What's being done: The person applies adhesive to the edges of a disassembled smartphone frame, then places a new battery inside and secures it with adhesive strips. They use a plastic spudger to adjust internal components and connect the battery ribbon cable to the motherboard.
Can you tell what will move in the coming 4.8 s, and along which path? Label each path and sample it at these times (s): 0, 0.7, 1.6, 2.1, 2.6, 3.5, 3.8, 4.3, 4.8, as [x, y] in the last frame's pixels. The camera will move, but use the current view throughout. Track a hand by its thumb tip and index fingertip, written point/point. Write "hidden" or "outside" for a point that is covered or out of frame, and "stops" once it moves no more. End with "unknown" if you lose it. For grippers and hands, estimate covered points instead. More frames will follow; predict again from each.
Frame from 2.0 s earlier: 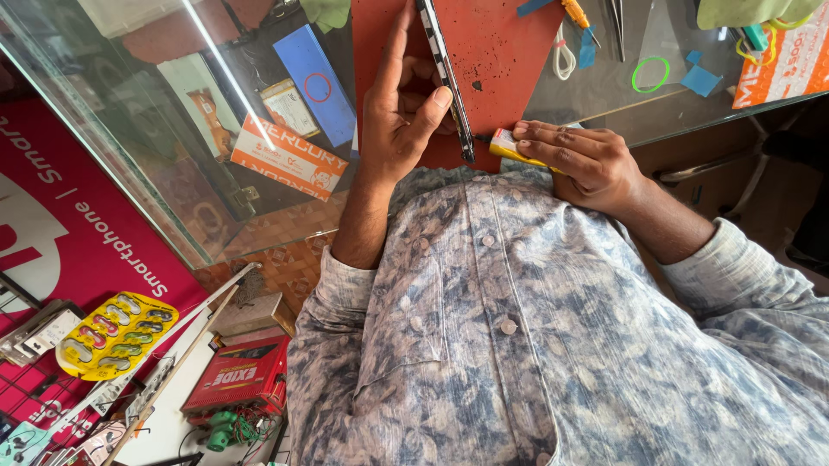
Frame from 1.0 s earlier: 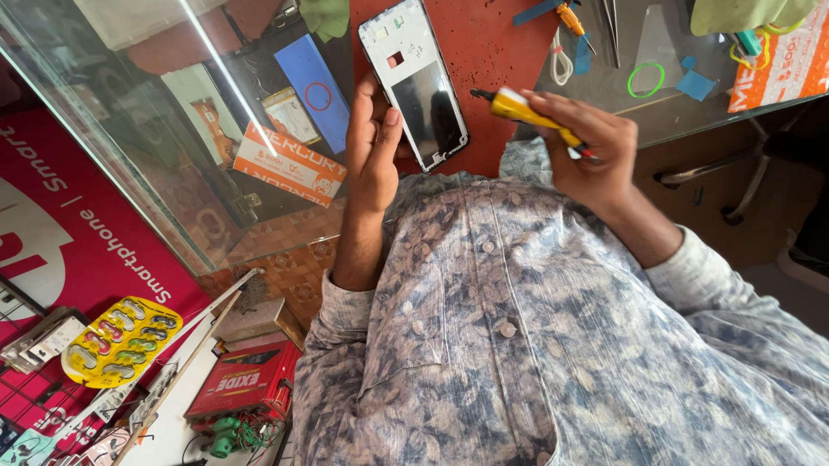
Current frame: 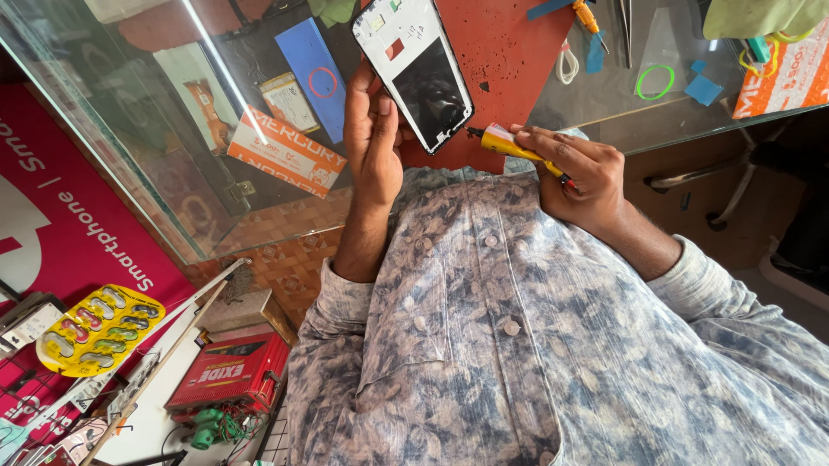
yellow T-7000 glue tube: [521, 149] [520, 147] [523, 141] [524, 140] [526, 133] [546, 129] [538, 131] [534, 126] [702, 17]
left hand: [386, 103]/[378, 54] [389, 106]/[377, 56] [387, 107]/[379, 60] [387, 106]/[380, 56] [386, 103]/[372, 50] [368, 102]/[372, 45] [369, 105]/[373, 47] [367, 103]/[372, 46] [363, 96]/[378, 47]
right hand: [545, 158]/[522, 131] [542, 154]/[520, 128] [546, 151]/[523, 127] [543, 147]/[527, 126] [548, 143]/[534, 120] [556, 134]/[545, 114] [550, 135]/[539, 116] [547, 132]/[538, 112] [722, 24]/outside

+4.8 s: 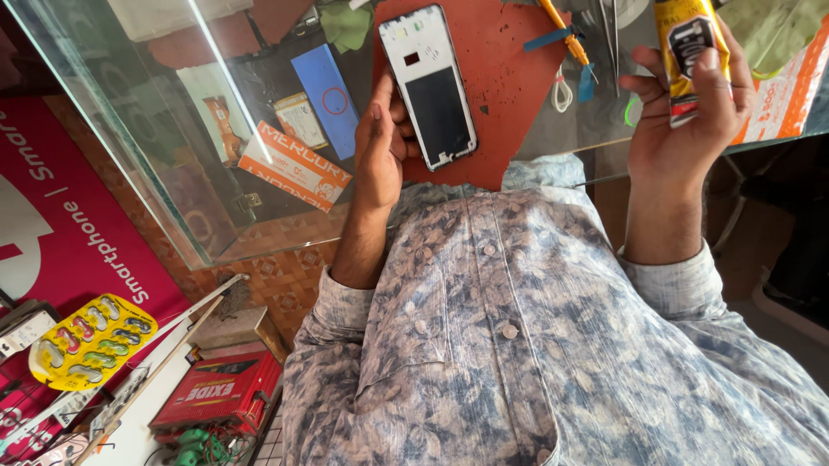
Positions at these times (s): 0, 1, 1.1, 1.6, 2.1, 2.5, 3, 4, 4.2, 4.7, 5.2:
yellow T-7000 glue tube: [690, 52] [410, 139] [386, 144] [344, 123] [357, 5] [416, 151] [448, 203] [457, 219] [458, 219] [480, 196] [503, 184]
left hand: [376, 107]/[392, 63] [421, 113]/[424, 92] [409, 127]/[406, 111] [374, 98]/[354, 97] outside [457, 142]/[460, 145] [490, 178]/[455, 183] [480, 178]/[448, 196] [482, 170]/[447, 197] [489, 166]/[456, 185] [502, 186]/[486, 178]
right hand: [709, 58]/[700, 19] [490, 144]/[482, 129] [558, 65]/[559, 56] [586, 19]/[596, 10] [569, 40]/[572, 30] [462, 175]/[479, 154] [545, 187]/[549, 186] [522, 216]/[524, 210] [520, 213]/[520, 209] [512, 179]/[537, 186] [527, 181]/[552, 185]

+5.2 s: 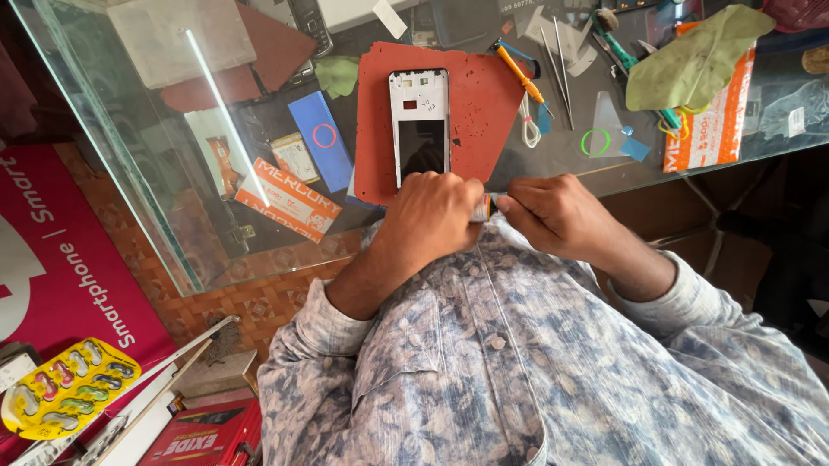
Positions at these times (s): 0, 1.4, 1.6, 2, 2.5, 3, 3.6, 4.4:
smartphone frame: [421, 127] [421, 127] [421, 127] [421, 127] [421, 127] [399, 133] [394, 132] [372, 107]
yellow T-7000 glue tube: [481, 207] [511, 61] stops
replacement display panel with green backing: hidden hidden outside outside [465, 41] [439, 32] [454, 32] [505, 122]
left hand: [480, 212]/[466, 206] [341, 214]/[332, 193] [351, 213]/[343, 192] [363, 221]/[371, 199] [378, 216]/[394, 198] [377, 213]/[387, 190] [367, 203]/[378, 170] [407, 153]/[337, 117]

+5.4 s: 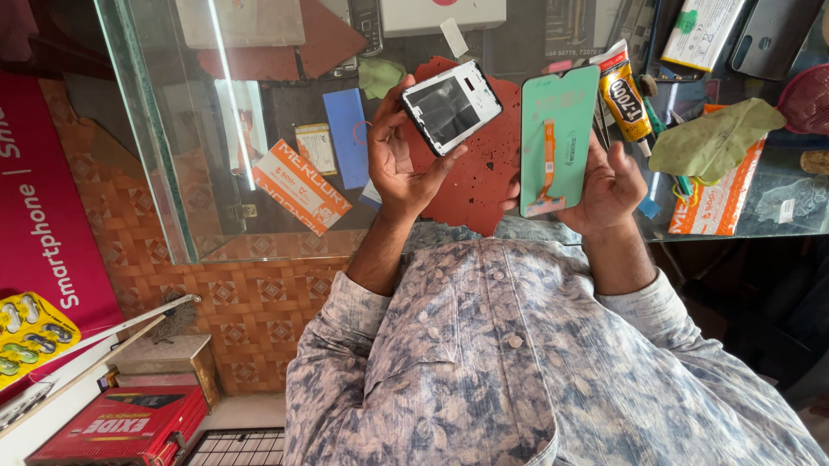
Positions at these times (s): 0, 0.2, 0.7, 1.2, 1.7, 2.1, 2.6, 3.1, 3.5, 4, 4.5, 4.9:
smartphone frame: [451, 107] [439, 115] [416, 155] [421, 163] [446, 180] [446, 185] [455, 194] [435, 201] [428, 208] [421, 219] [417, 231] [410, 253]
replacement display panel with green backing: [557, 140] [579, 125] [575, 136] [597, 148] [572, 161] [557, 168] [538, 179] [507, 209] [507, 214] [503, 217] [503, 224] [506, 243]
left hand: [461, 150]/[409, 112] [452, 154]/[397, 114] [401, 197]/[347, 143] [404, 214]/[352, 151] [435, 238]/[387, 162] [440, 247]/[393, 167] [462, 254]/[422, 173] [481, 263]/[446, 182] [480, 270]/[450, 184] [487, 271]/[450, 189] [486, 286]/[451, 202] [483, 309]/[451, 221]
right hand: [621, 148]/[545, 117] [588, 153]/[558, 113] [565, 184]/[599, 98] [591, 200]/[586, 119] [577, 239]/[577, 133] [570, 245]/[567, 141] [549, 249]/[546, 137] [519, 256]/[507, 159] [521, 258]/[507, 163] [520, 258]/[504, 166] [518, 262]/[509, 200] [517, 277]/[510, 219]

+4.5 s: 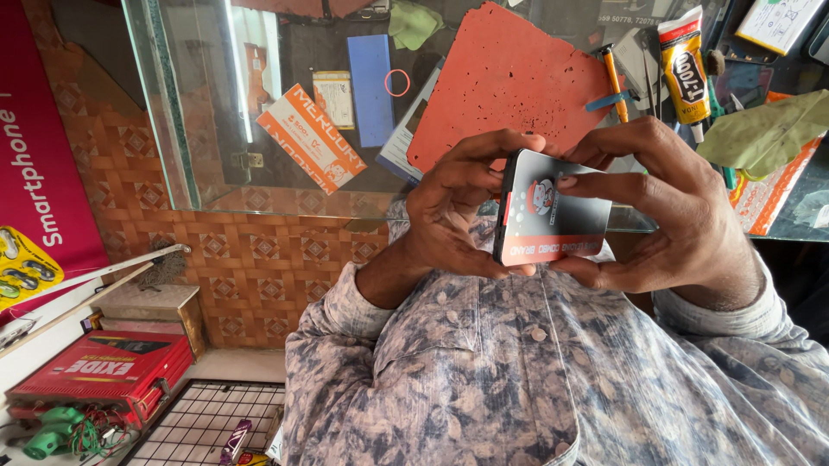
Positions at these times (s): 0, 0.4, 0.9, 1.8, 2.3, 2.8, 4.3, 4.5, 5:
smartphone frame: [503, 210] [501, 236] [489, 217] [496, 173] [498, 176] [500, 171] [499, 165] [499, 170] [513, 176]
replacement display panel with green backing: [554, 210] [558, 231] [552, 216] [511, 165] [510, 169] [512, 163] [504, 153] [507, 159] [524, 175]
left hand: [524, 274]/[502, 180] [519, 299]/[505, 201] [516, 285]/[494, 181] [427, 127]/[510, 105] [428, 128]/[509, 108] [430, 121]/[505, 110] [494, 196]/[464, 115] [505, 207]/[478, 123] [523, 239]/[506, 150]
right hand: [562, 252]/[568, 184] [561, 268]/[569, 205] [562, 269]/[563, 189] [573, 243]/[651, 153] [584, 234]/[661, 174] [576, 244]/[682, 158] [550, 230]/[581, 236] [552, 241]/[573, 240] [550, 257]/[561, 252]

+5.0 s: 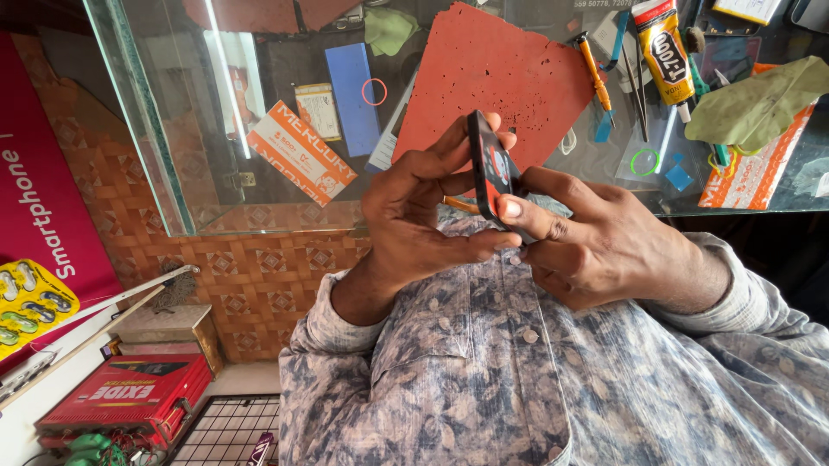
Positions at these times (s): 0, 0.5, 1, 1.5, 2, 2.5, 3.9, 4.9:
smartphone frame: [490, 177] [492, 185] [493, 172] [478, 199] [508, 221] [508, 160] [491, 106] [486, 108]
replacement display panel with green backing: [500, 175] [505, 182] [505, 169] [524, 202] [516, 234] [511, 165] hidden hidden
left hand: [502, 242]/[473, 155] [503, 256]/[477, 173] [519, 226]/[480, 164] [512, 267]/[476, 171] [477, 294]/[483, 214] [486, 172]/[486, 141] [452, 143]/[453, 132] [459, 148]/[452, 132]
right hand: [537, 253]/[547, 248] [533, 290]/[525, 233] [545, 243]/[517, 202] [563, 194]/[583, 87] [549, 222]/[553, 184] [537, 163]/[550, 140] [545, 132]/[546, 130] [506, 139]/[511, 122]

